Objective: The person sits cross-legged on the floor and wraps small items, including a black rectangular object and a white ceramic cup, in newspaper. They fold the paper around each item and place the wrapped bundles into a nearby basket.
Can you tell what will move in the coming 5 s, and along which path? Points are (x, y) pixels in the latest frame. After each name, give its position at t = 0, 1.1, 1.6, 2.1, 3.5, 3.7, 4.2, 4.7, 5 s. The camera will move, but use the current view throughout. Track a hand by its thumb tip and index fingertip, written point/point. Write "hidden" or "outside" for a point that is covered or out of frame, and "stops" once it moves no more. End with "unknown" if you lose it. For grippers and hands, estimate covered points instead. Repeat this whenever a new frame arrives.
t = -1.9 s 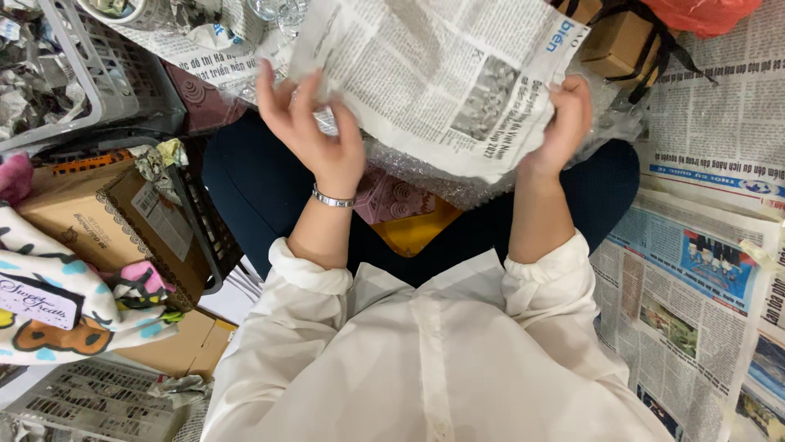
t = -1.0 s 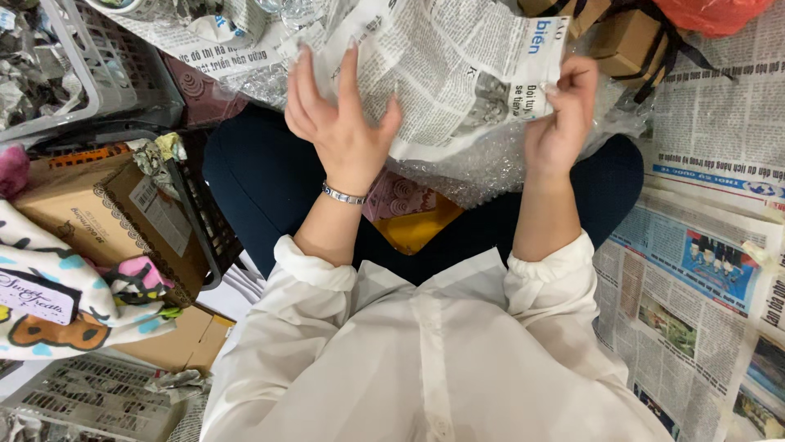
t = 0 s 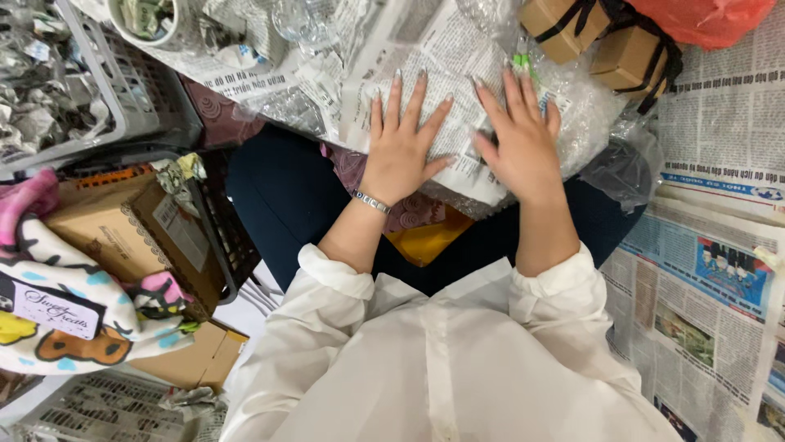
newspaper sheet: (442, 98) (455, 95) (455, 95) (455, 95) (432, 108) (426, 104) (429, 100) (408, 94) (423, 103)
white ceramic cup: hidden hidden hidden hidden (444, 108) (450, 108) (445, 117) (431, 115) (451, 143)
left hand: (452, 161)/(450, 99) (383, 113)/(371, 80) unknown
right hand: (475, 134)/(485, 86) (455, 147)/(454, 99) (455, 149)/(454, 99) (465, 126)/(481, 77) (511, 120)/(522, 80) (514, 116)/(523, 77) (512, 113)/(512, 83) (481, 153)/(479, 140) (476, 172)/(476, 137)

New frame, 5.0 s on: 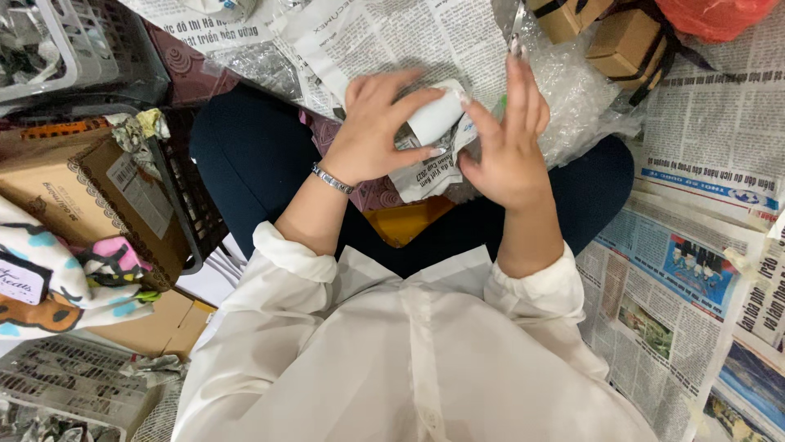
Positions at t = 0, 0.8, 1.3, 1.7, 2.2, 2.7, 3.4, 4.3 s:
newspaper sheet: (405, 61) (438, 46) (433, 59) (436, 53) (443, 42) (437, 49) (417, 69) (425, 91)
white ceramic cup: (434, 113) (438, 100) (445, 97) (438, 105) (444, 89) hidden hidden hidden
left hand: (435, 152)/(437, 92) (425, 139)/(420, 73) (434, 131)/(438, 81) (429, 140)/(436, 87) (426, 111)/(434, 74) (418, 83)/(427, 60) (434, 161)/(439, 114) (424, 145)/(426, 101)
right hand: (458, 148)/(461, 110) (469, 125)/(473, 101) (466, 144)/(477, 112) (456, 120)/(450, 81) (484, 92)/(491, 53) (440, 121)/(449, 76) (440, 156)/(442, 108) (438, 154)/(445, 107)

